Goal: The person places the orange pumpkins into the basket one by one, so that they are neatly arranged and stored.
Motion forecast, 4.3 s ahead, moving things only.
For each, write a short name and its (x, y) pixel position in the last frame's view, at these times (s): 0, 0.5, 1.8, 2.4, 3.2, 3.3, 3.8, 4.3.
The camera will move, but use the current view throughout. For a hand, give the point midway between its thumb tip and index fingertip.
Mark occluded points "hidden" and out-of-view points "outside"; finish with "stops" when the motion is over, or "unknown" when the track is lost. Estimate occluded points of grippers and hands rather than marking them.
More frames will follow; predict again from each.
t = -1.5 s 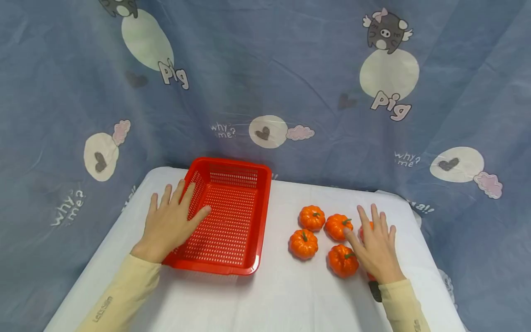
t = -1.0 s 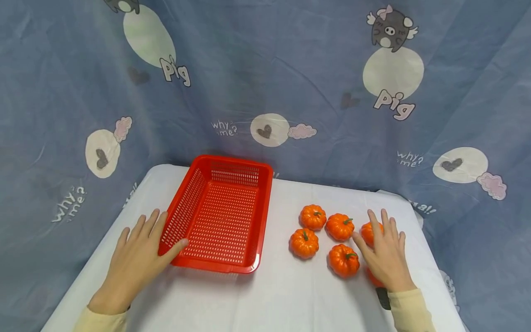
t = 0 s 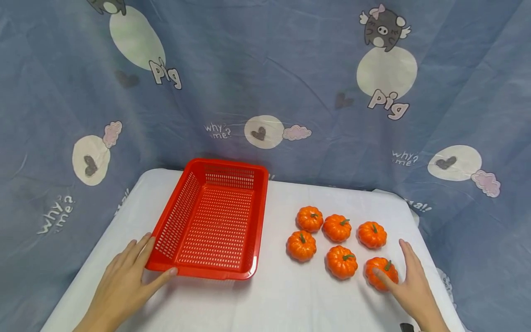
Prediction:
small orange pumpkin: (381, 274) (381, 274) (386, 270) (364, 244) (289, 212) (281, 209) (244, 193) (211, 185)
right hand: (379, 253) (370, 266) (380, 270) (357, 246) (284, 215) (277, 210) (242, 194) (211, 186)

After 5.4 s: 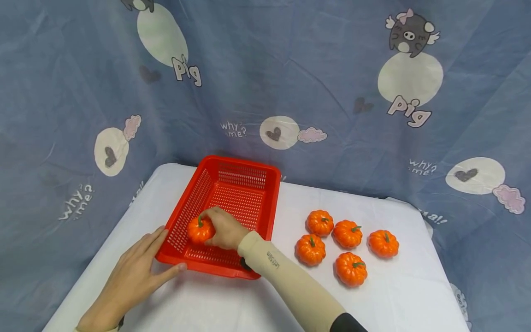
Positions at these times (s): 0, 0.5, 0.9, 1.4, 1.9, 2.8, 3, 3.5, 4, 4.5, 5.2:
small orange pumpkin: (201, 230) (200, 239) stops
right hand: (195, 231) (195, 239) (196, 238) (202, 223) (220, 223) (285, 222) (298, 224) (329, 233) (342, 250) (346, 261) (341, 266)

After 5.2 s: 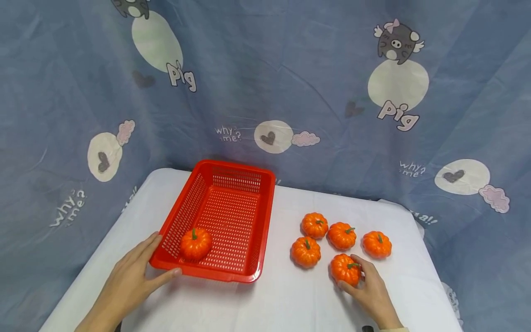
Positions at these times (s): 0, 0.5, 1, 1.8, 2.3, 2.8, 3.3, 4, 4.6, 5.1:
small orange pumpkin: (345, 270) (347, 272) (349, 266) (342, 252) (331, 244) (313, 237) (289, 232) (259, 229) (245, 225) (237, 232)
right hand: (336, 267) (337, 268) (339, 263) (333, 251) (322, 242) (306, 235) (281, 232) (249, 228) (237, 224) (228, 230)

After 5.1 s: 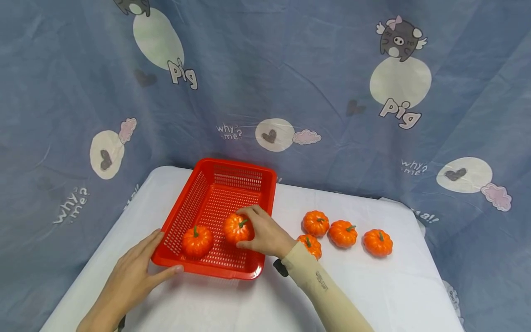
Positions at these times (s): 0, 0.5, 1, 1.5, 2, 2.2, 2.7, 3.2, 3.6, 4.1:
small orange pumpkin: (238, 230) (234, 237) (236, 246) stops
right hand: (229, 228) (225, 236) (228, 244) (228, 246) (224, 244) (221, 241) (226, 232) (249, 218) (272, 215) (301, 207)

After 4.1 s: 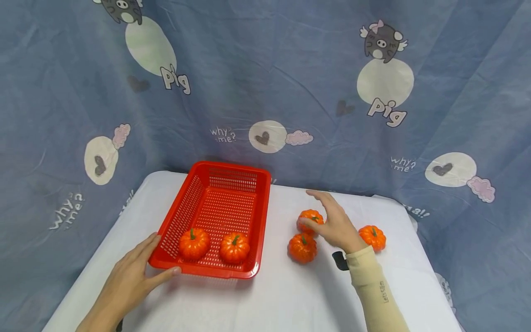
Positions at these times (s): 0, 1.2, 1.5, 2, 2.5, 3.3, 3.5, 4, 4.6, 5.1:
small orange pumpkin: (372, 238) (372, 238) (372, 238) (372, 238) (370, 238) (373, 236) (372, 232) (370, 223) (350, 209) (316, 199)
right hand: (295, 205) (359, 214) (366, 223) (367, 233) (366, 237) (367, 236) (366, 232) (364, 222) (344, 208) (310, 199)

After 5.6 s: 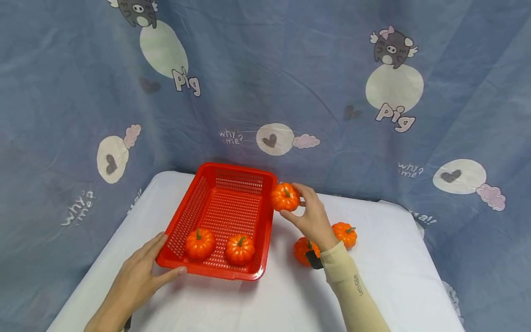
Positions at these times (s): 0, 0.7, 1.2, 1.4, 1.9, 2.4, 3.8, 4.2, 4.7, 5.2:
small orange pumpkin: (285, 197) (242, 189) (219, 188) (210, 189) (204, 191) (205, 195) (208, 213) stops
right hand: (277, 198) (236, 188) (214, 187) (206, 187) (199, 189) (199, 193) (201, 211) (201, 207) (196, 199) (202, 195)

